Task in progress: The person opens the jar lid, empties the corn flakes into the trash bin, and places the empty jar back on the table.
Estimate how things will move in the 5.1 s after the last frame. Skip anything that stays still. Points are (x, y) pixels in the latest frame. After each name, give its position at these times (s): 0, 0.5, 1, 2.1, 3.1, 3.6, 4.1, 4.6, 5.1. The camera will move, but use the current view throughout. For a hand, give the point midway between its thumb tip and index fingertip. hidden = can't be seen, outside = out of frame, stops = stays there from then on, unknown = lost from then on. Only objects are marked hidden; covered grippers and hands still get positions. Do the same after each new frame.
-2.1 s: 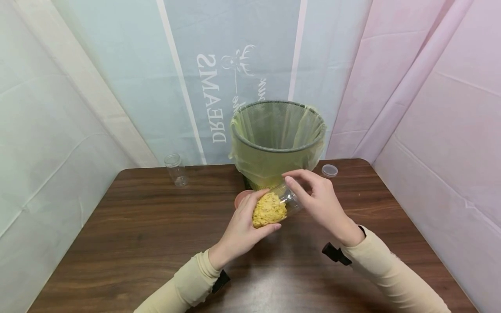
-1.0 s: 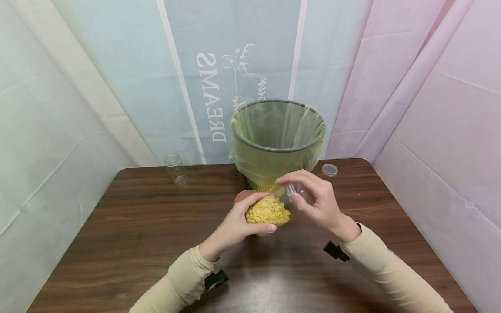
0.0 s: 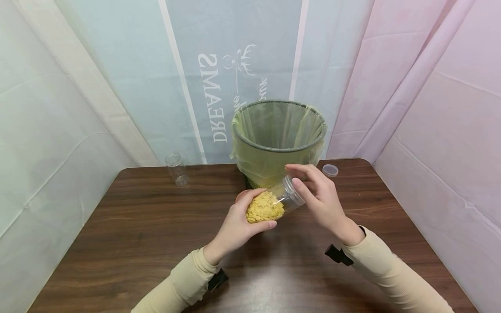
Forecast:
right hand: (295, 175) (292, 181) (292, 186) (297, 179) (295, 186) (298, 192) (300, 190) (298, 180) (294, 184)

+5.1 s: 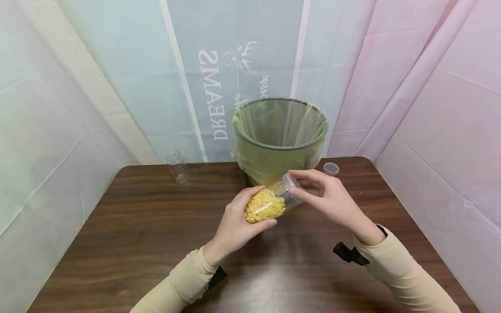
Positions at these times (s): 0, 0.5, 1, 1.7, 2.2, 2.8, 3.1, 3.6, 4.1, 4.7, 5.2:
clear plastic jar: (272, 200) (275, 208) (278, 210) (277, 209) (274, 204) (265, 199) (260, 197) (250, 195) (240, 193) (234, 193) (230, 194)
clear plastic jar lid: (294, 188) (297, 191) (299, 189) (299, 187) (303, 184) (310, 182) (313, 182) (320, 182) (329, 182) (333, 181) (335, 180)
left hand: (275, 206) (277, 213) (279, 217) (280, 217) (274, 213) (267, 207) (262, 206) (253, 203) (244, 203) (238, 204) (235, 202)
right hand: (295, 183) (299, 189) (303, 188) (304, 187) (307, 185) (314, 182) (318, 182) (324, 182) (332, 182) (337, 180) (338, 179)

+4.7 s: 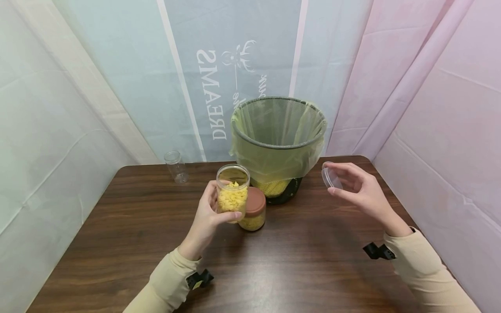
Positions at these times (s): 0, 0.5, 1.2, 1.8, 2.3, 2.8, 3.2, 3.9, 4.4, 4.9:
clear plastic jar: (233, 192) (228, 194) (222, 193) (213, 191) (207, 192) stops
left hand: (237, 204) (233, 201) (228, 199) (219, 198) (213, 198) stops

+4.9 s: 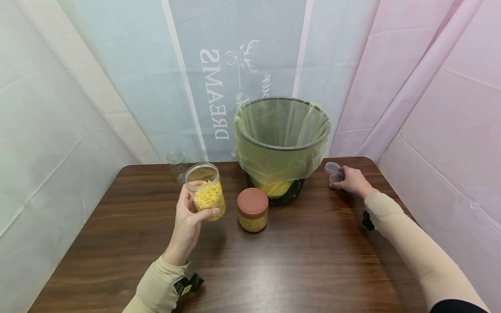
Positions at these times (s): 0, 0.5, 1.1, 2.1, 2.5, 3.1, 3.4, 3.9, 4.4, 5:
clear plastic jar: (207, 191) (207, 192) (210, 189) (218, 170) (222, 163) (226, 146) (229, 138) (229, 131) stops
right hand: (341, 178) (340, 178) (342, 172) (346, 147) (349, 132) (336, 123) stops

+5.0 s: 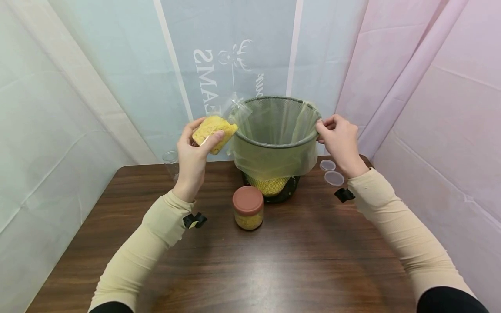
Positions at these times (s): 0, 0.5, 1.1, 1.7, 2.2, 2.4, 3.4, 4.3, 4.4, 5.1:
clear plastic jar: (221, 126) (225, 122) (229, 118) (233, 117) (234, 116) (234, 116) (235, 117) (231, 115) stops
left hand: (217, 125) (216, 122) (216, 119) (220, 113) (221, 110) (221, 109) (224, 110) (221, 106) stops

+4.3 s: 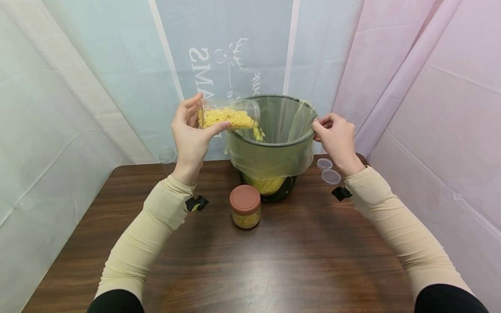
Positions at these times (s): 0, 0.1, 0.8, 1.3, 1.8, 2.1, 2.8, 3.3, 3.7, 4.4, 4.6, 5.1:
left hand: (218, 106) (218, 106) (216, 105) (216, 104) (216, 103) (216, 103) (217, 102) (218, 102) (219, 100) (221, 99) (221, 98) (224, 95)

